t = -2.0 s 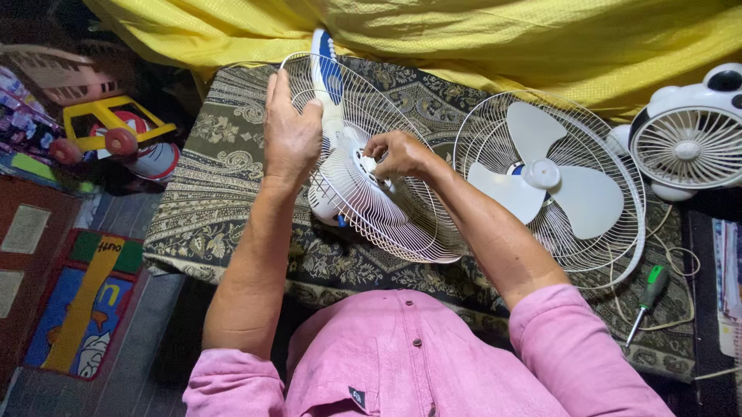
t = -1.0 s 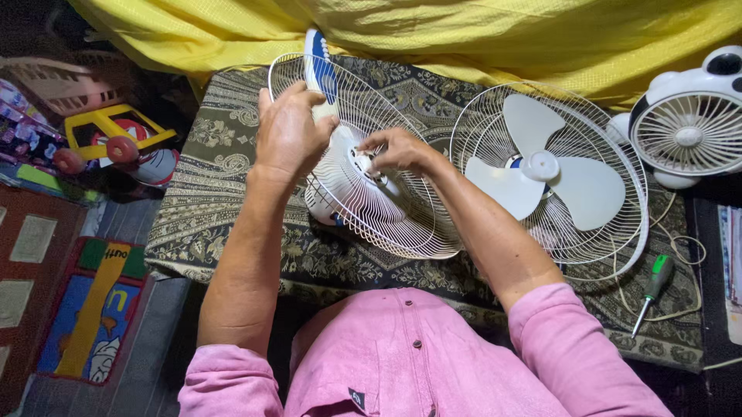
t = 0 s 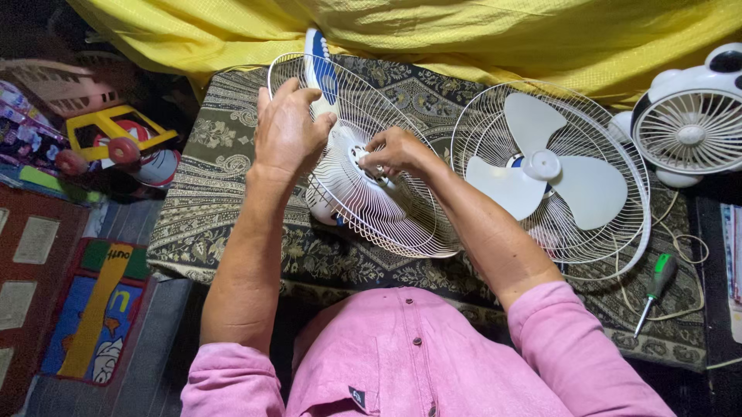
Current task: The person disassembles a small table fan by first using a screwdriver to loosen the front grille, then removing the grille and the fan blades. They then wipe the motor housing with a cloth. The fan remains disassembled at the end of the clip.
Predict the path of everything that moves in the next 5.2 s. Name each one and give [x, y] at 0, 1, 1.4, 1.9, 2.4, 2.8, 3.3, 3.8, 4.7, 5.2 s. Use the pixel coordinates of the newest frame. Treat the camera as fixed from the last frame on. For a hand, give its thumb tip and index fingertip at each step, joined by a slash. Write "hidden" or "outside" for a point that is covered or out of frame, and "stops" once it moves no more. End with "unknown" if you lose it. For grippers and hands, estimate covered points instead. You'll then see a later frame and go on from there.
left hand: [336, 116]/[316, 94] [297, 101]/[260, 66] [287, 117]/[267, 69] [343, 142]/[339, 134] [376, 254]/[347, 229] [376, 256]/[346, 228] [373, 259]/[344, 233] [371, 258]/[347, 230] [368, 260]/[339, 237] [362, 258]/[336, 237]
right hand: [364, 167]/[366, 157] [364, 154]/[370, 149] [368, 158]/[365, 146] [371, 168]/[362, 151] [364, 161]/[371, 137] [365, 161]/[374, 134] [372, 175]/[361, 149] [362, 162]/[363, 154] [370, 177]/[360, 161] [367, 172]/[358, 155]

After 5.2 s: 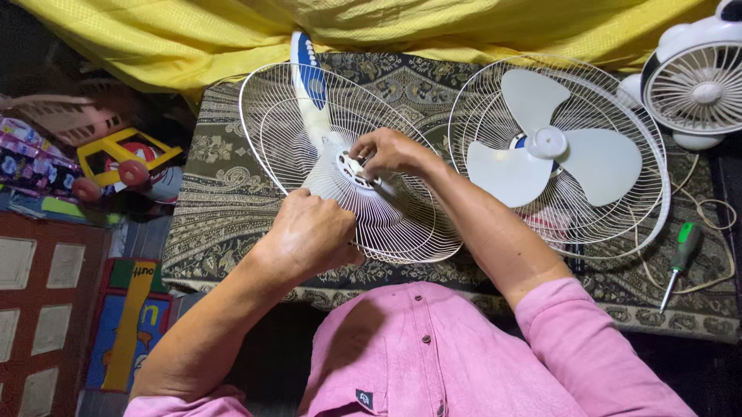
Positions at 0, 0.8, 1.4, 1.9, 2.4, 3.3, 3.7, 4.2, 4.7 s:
left hand: [357, 263]/[329, 245] [356, 260]/[330, 242] [354, 263]/[330, 243] [352, 263]/[329, 245] [352, 260]/[328, 243] [349, 254]/[333, 237] [353, 258]/[335, 236] [350, 256]/[336, 240] [377, 254]/[361, 211]
right hand: [360, 173]/[350, 156] [352, 163]/[362, 160] [358, 171]/[359, 160] [357, 168]/[361, 163] [352, 165]/[358, 161] [354, 163]/[361, 141] [365, 173]/[354, 151] [364, 175]/[354, 162] [363, 178]/[356, 163]

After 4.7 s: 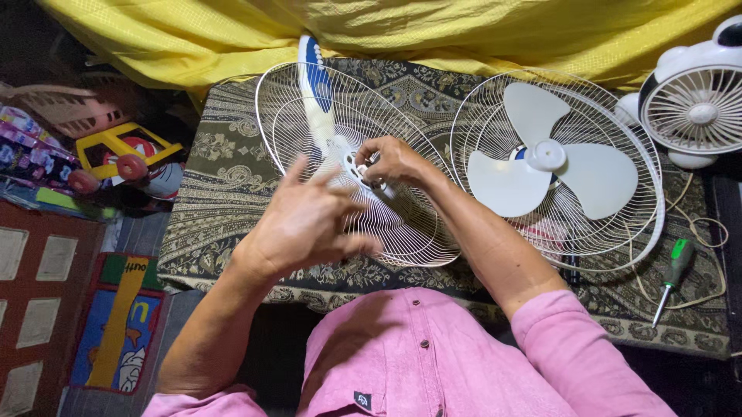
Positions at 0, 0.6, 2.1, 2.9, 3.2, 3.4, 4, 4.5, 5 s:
left hand: [381, 254]/[366, 211] [290, 157]/[266, 106] [282, 150]/[255, 97] [285, 150]/[266, 96] [284, 150]/[257, 100] [283, 150]/[252, 101] [285, 150]/[246, 102] [287, 151]/[251, 102] [293, 150]/[266, 102]
right hand: [366, 179]/[359, 165] [366, 169]/[365, 160] [366, 171]/[360, 162] [358, 158]/[368, 161] [371, 178]/[362, 166] [365, 171]/[357, 156] [364, 172]/[357, 159] [373, 178]/[360, 163] [378, 180]/[364, 164]

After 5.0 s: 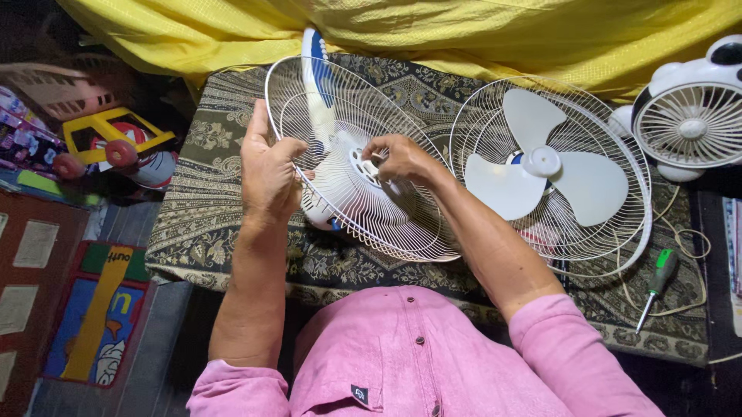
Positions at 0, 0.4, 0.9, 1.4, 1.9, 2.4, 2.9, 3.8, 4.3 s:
white wire rear fan grille: [362, 164] [366, 163] [365, 163] [365, 151] [377, 151] [419, 146] [491, 151] [549, 170] [545, 165]
white plastic lock nut: [371, 167] [381, 162] [389, 146] [421, 144] [456, 148] [520, 148] [569, 172] [568, 198] [557, 198]
left hand: [300, 141]/[273, 91] [301, 144]/[280, 90] [282, 134]/[262, 78] [265, 137]/[250, 79] [273, 152]/[248, 102] [326, 164]/[307, 114] [415, 154]/[403, 106] [476, 160]/[475, 123] [549, 204]/[546, 201]
right hand: [380, 177]/[366, 160] [383, 170]/[378, 152] [389, 148]/[388, 133] [418, 153]/[421, 134] [454, 156]/[462, 139] [516, 152]/[528, 139] [565, 171]/[583, 158] [567, 198]/[585, 187] [585, 206]/[583, 199]

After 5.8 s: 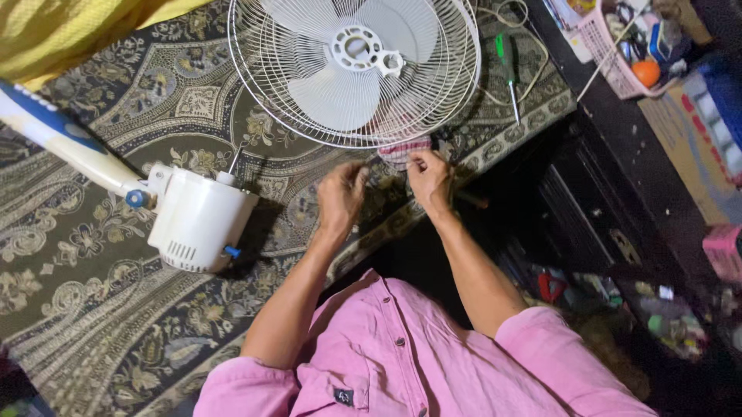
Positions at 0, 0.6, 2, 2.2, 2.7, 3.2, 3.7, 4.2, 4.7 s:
white fan motor housing with blue and white neck: [183, 208] [183, 208] [174, 214] [189, 200] [197, 205] [189, 205] [183, 196] [176, 204] [171, 223]
red and white checkered cloth: [401, 137] [402, 141] [219, 223] [149, 250] [157, 203] [153, 234] [197, 234] [269, 195] [240, 235]
left hand: [364, 175]/[361, 165] [393, 155]/[378, 151] [167, 269]/[159, 254] [163, 248]/[144, 226] [174, 248]/[163, 232] [170, 251]/[161, 236] [154, 232]/[142, 221] [209, 189]/[138, 164] [149, 237]/[71, 217]
right hand: [411, 161]/[413, 156] [415, 156]/[409, 144] [222, 212]/[214, 187] [182, 256]/[160, 234] [155, 210]/[142, 186] [181, 249]/[156, 231] [221, 230]/[191, 225] [267, 166]/[259, 163] [222, 202]/[211, 206]

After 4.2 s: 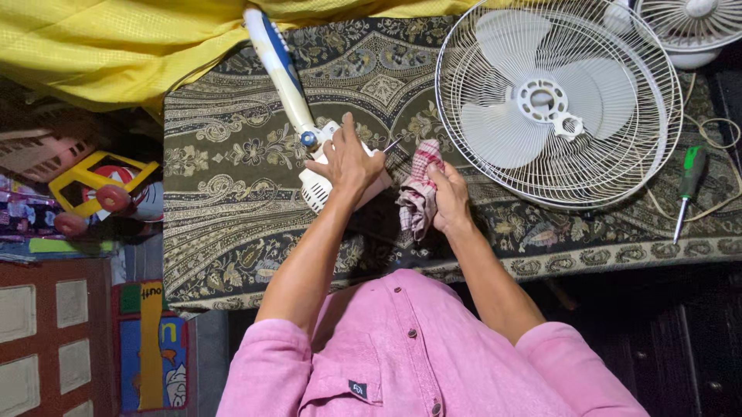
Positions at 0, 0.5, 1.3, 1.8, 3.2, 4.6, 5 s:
white fan motor housing with blue and white neck: [332, 160] [322, 172] [290, 191] [293, 190] [294, 192] [292, 203] [292, 201]
red and white checkered cloth: [420, 189] [377, 208] [328, 201] [302, 185] [308, 196] [304, 203] [281, 209]
left hand: [379, 159]/[343, 115] [325, 171]/[287, 129] [253, 213]/[245, 179] [254, 202]/[248, 181] [254, 209]/[244, 187] [245, 215]/[240, 192] [248, 209]/[243, 188]
right hand: [431, 165]/[424, 160] [378, 175]/[367, 174] [319, 185]/[316, 160] [289, 176]/[281, 164] [303, 193]/[286, 185] [296, 188]/[284, 176] [306, 221]/[278, 220]

